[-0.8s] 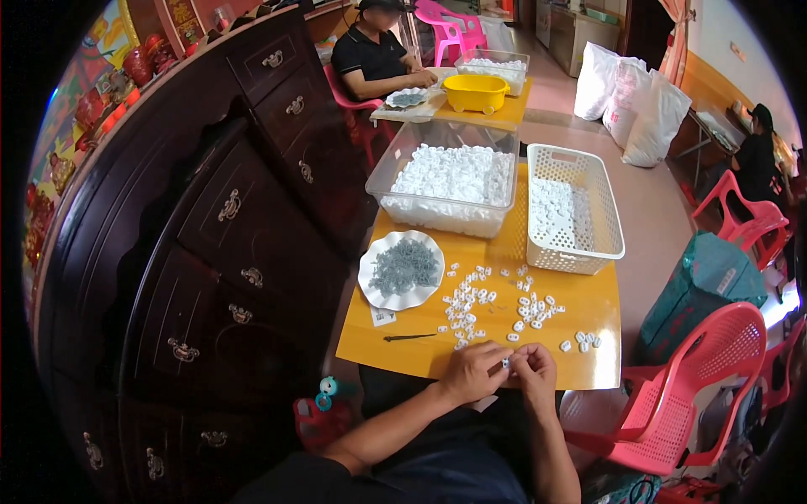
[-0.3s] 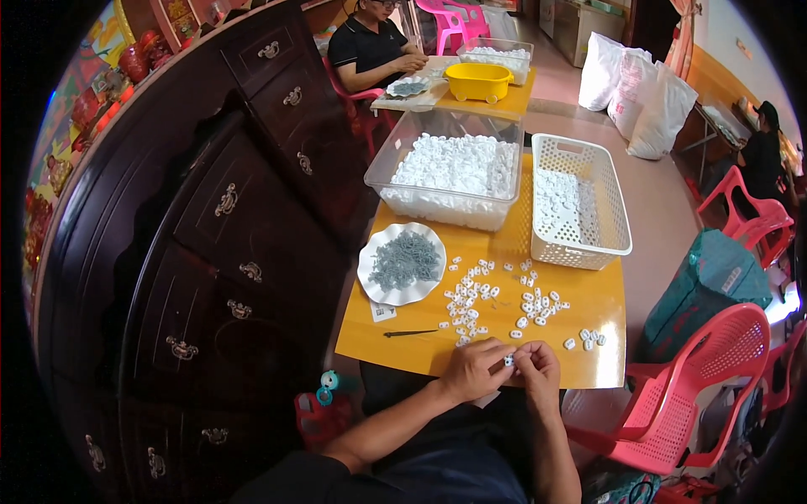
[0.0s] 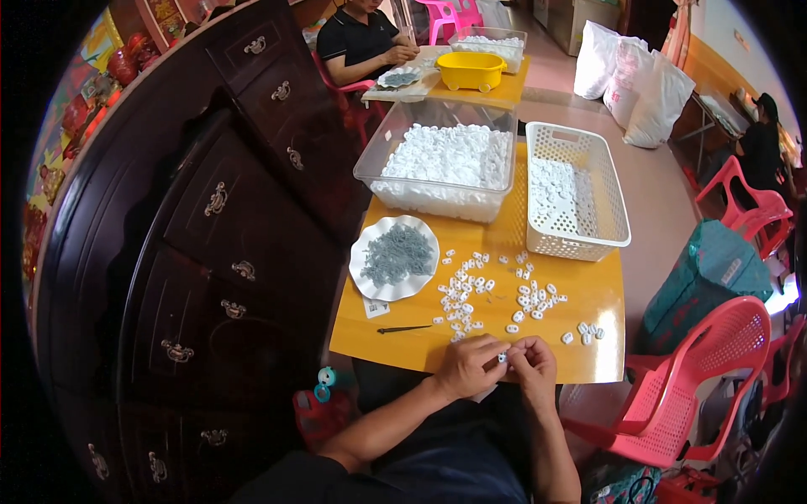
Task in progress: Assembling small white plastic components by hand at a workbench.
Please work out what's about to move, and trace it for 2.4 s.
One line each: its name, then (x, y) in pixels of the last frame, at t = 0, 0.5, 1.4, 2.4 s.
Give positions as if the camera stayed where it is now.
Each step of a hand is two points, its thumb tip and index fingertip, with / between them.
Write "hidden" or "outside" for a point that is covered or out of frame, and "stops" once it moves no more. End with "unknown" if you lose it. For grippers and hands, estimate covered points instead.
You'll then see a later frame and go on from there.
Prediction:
small white plastic component: (502, 358) (503, 355) (473, 317) hidden
small white plastic component: hidden hidden (476, 342) (503, 355)
left hand: (505, 360)/(508, 343) (505, 359)/(510, 343) (477, 326)/(482, 313) (505, 359)/(509, 344)

